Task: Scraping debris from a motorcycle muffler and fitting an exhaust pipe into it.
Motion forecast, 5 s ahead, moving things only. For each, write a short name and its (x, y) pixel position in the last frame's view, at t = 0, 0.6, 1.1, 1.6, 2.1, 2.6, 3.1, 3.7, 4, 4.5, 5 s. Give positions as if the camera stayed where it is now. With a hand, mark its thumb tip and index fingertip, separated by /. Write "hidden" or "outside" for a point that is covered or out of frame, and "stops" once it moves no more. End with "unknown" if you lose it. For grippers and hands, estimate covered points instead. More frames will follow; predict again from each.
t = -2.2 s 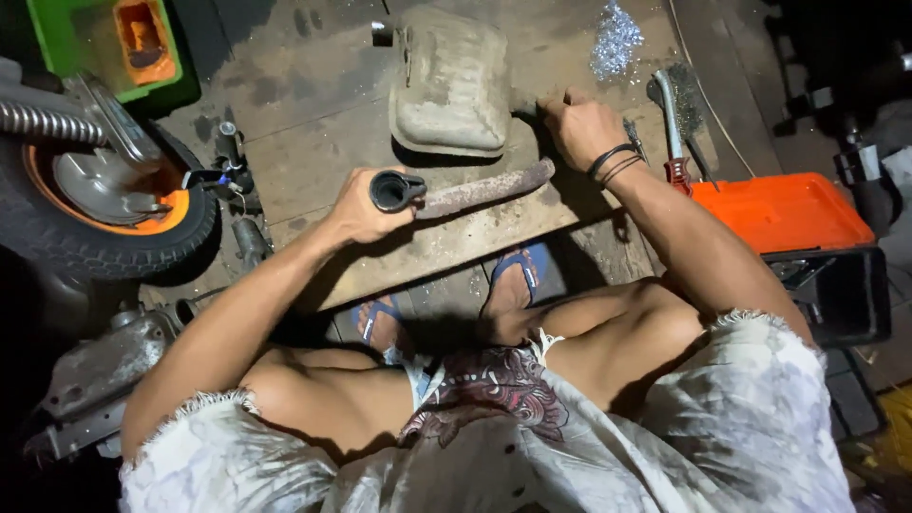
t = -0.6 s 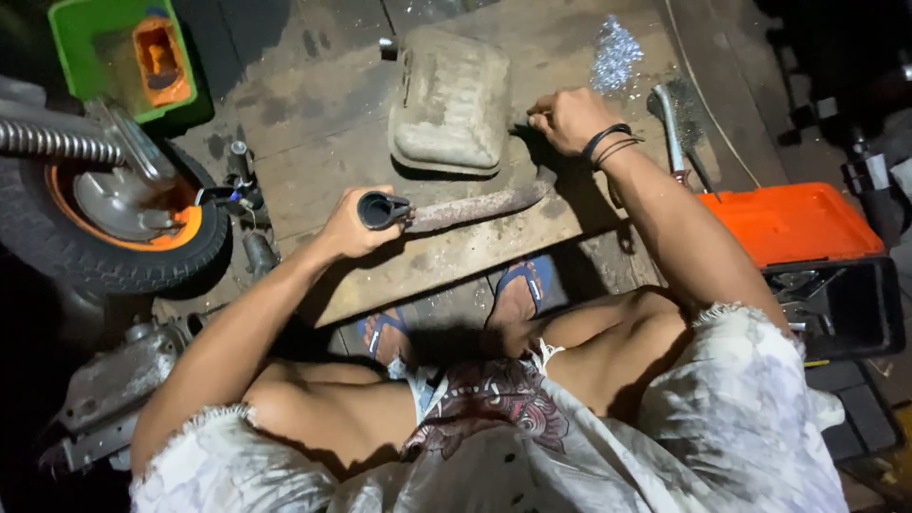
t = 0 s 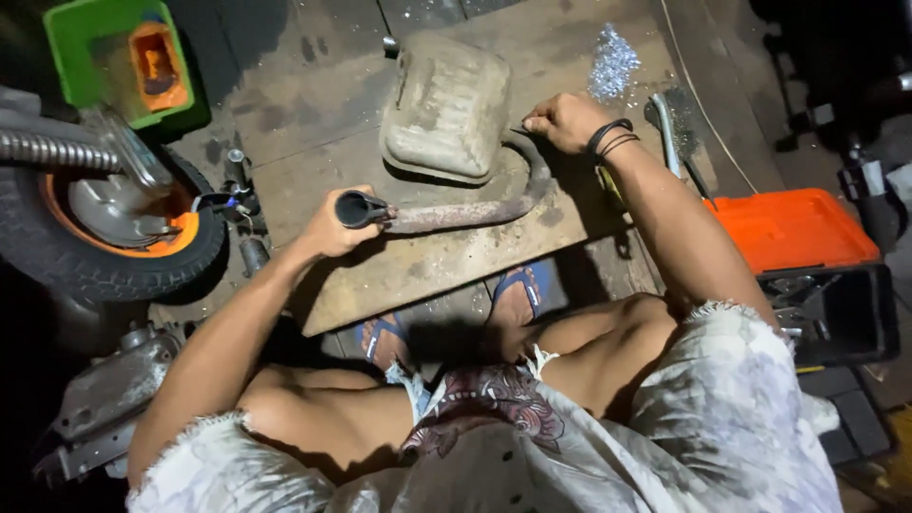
flat metal scraper blade: (522, 131) (526, 129) (532, 135) (538, 143) (532, 145) (535, 133) (534, 141) (548, 148) (558, 169) (541, 162) (527, 152)
right hand: (530, 122)/(533, 122) (531, 123)/(533, 121) (541, 126)/(543, 130) (539, 142)/(544, 143) (542, 139)/(544, 146) (539, 129)/(546, 129) (549, 136)/(549, 137) (560, 158)/(560, 155) (567, 175)/(574, 174) (564, 168)/(554, 160) (545, 157)/(543, 156)

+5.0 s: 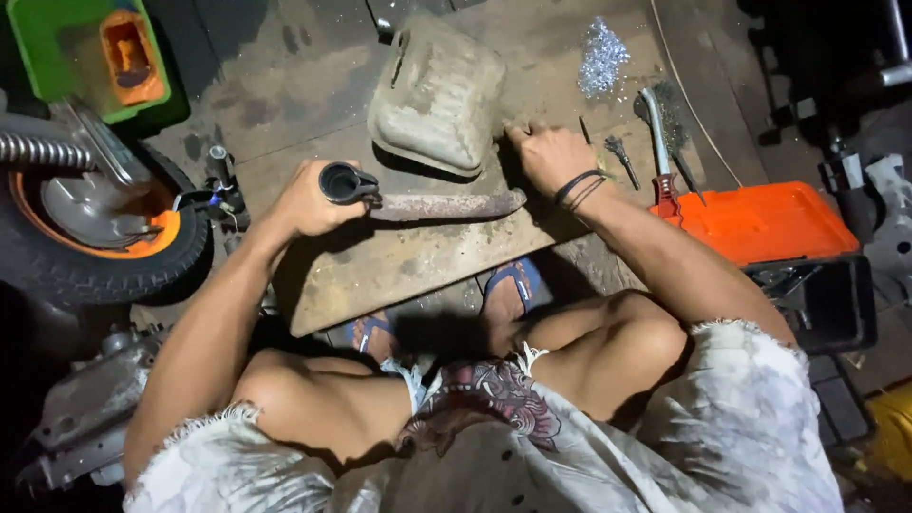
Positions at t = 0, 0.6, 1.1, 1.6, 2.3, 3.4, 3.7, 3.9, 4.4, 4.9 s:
rusty muffler with curved exhaust pipe: (440, 105) (433, 97) (442, 101) (450, 103) (414, 83) (428, 85) stops
flat metal scraper blade: (507, 137) (503, 123) (523, 112) (570, 116) (530, 29) (500, 149) (501, 144) (501, 129) (503, 142) (499, 150)
left hand: (367, 209)/(355, 193) (368, 197)/(356, 185) (403, 198)/(405, 176) (458, 235)/(455, 200) (519, 192)/(503, 158) (422, 121)/(425, 121) (430, 118)/(424, 130) (428, 117)/(424, 129) (430, 124)/(423, 112) (405, 120)/(410, 120)
right hand: (526, 142)/(524, 141) (524, 133)/(517, 119) (539, 122)/(535, 93) (554, 138)/(580, 112) (528, 51)/(536, 18) (508, 163)/(503, 146) (505, 156)/(502, 141) (502, 140)/(501, 127) (509, 154)/(510, 127) (514, 160)/(513, 143)

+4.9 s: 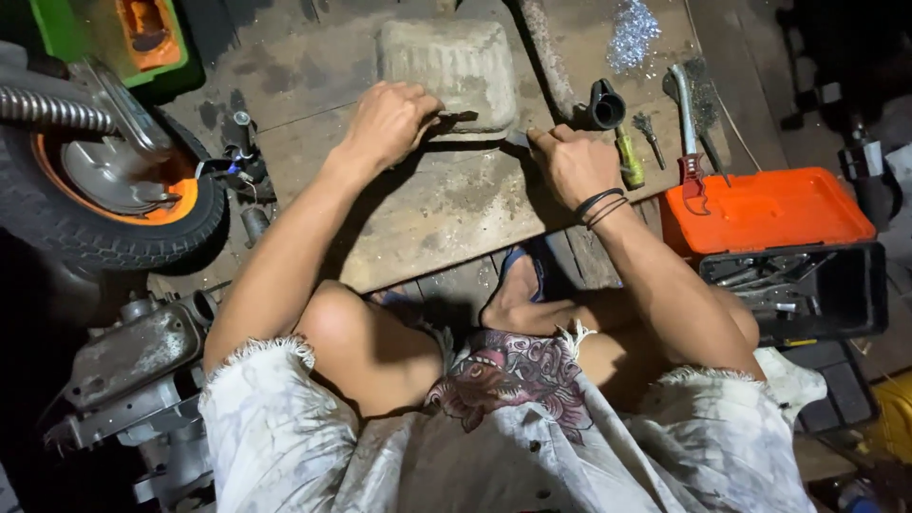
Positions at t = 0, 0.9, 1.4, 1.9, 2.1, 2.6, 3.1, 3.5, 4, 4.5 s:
flat metal scraper blade: (523, 140) (485, 145) (442, 151) (509, 140) (482, 139) (488, 144) (488, 135) (449, 131) (462, 130) (477, 135)
left hand: (429, 109)/(433, 109) (386, 122)/(381, 93) (388, 132)/(386, 95) (394, 149)/(371, 108) (392, 151)/(375, 107) (390, 150)/(376, 112) (389, 153)/(374, 111) (386, 148)/(372, 112) (389, 148)/(369, 103) (394, 152)/(370, 106)
right hand: (538, 150)/(537, 132) (504, 152)/(511, 134) (463, 158)/(468, 141) (526, 149)/(523, 137) (504, 150)/(494, 134) (516, 159)/(500, 137) (508, 144)/(512, 131) (469, 136)/(483, 128) (479, 135)/(494, 130) (495, 136)/(513, 134)

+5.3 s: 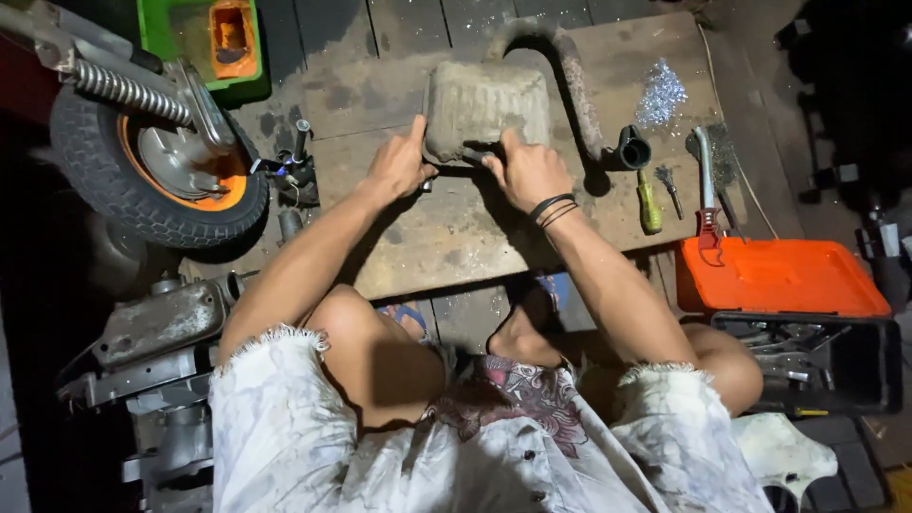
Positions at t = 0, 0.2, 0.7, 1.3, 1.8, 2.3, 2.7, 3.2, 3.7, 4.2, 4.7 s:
flat metal scraper blade: (477, 155) (471, 157) (484, 158) (484, 161) (495, 165) (497, 161) (491, 171) (500, 166) (507, 167) (509, 163) (515, 167)
right hand: (488, 159)/(511, 155) (480, 160)/(507, 158) (490, 168)/(518, 165) (489, 166)/(516, 168) (500, 173)/(525, 175) (503, 173)/(528, 175) (494, 174)/(517, 177) (502, 175)/(528, 177) (511, 175)/(537, 178) (512, 173)/(535, 177) (521, 174)/(544, 177)

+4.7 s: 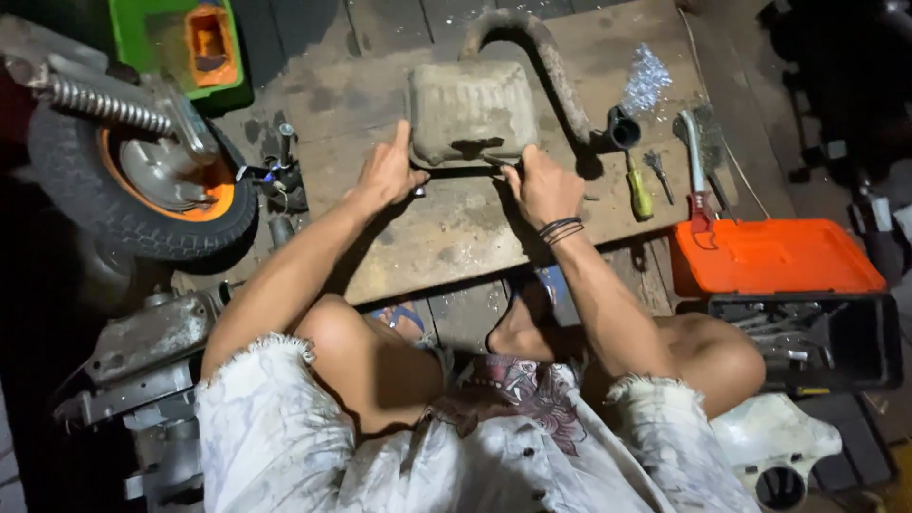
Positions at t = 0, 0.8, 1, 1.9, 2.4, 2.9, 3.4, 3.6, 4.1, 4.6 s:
flat metal scraper blade: (499, 162) (472, 162) (476, 161) (485, 168) (537, 170) (526, 175) (527, 162) (528, 157) stops
left hand: (422, 178)/(405, 134) (423, 176)/(407, 129) (425, 175)/(406, 128) (422, 174)/(401, 125) (469, 153)/(459, 136) (497, 147)/(487, 143) (498, 154)/(488, 151) stops
right hand: (505, 169)/(529, 170) (474, 167)/(498, 167) (477, 168)/(501, 168) (492, 178)/(513, 173) (535, 187)/(547, 161) (516, 186)/(524, 167) (519, 164)/(525, 153) (521, 162)/(526, 153) (533, 157)/(534, 147) (527, 159)/(537, 147)

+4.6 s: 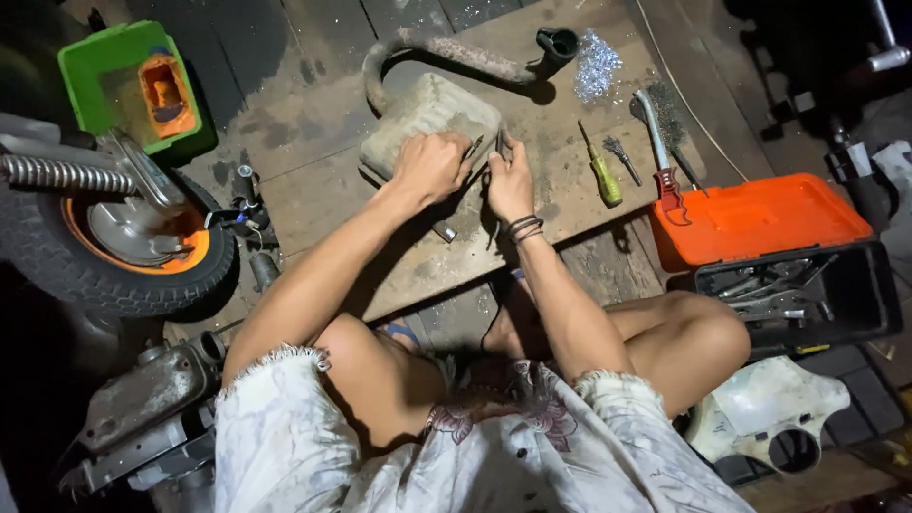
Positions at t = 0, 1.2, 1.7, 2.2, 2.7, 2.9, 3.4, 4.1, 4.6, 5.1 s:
flat metal scraper blade: (500, 148) (494, 155) (491, 153) (562, 151) (514, 146) (502, 150) (500, 169) (509, 151) (510, 180) (498, 188)
left hand: (469, 160)/(457, 158) (456, 160)/(448, 159) (455, 165)/(446, 162) (436, 152)/(431, 132) (447, 147)/(439, 134) (439, 143)/(438, 141) (447, 149)/(446, 148) (456, 163)/(448, 158) (454, 160)/(448, 154) (465, 155)/(459, 150)
right hand: (495, 156)/(504, 143) (507, 165)/(498, 148) (503, 164)/(495, 148) (573, 161)/(583, 147) (530, 161)/(521, 143) (510, 179)/(513, 145) (507, 188)/(513, 153) (511, 169)/(512, 154) (516, 194)/(519, 174) (497, 181)/(506, 169)

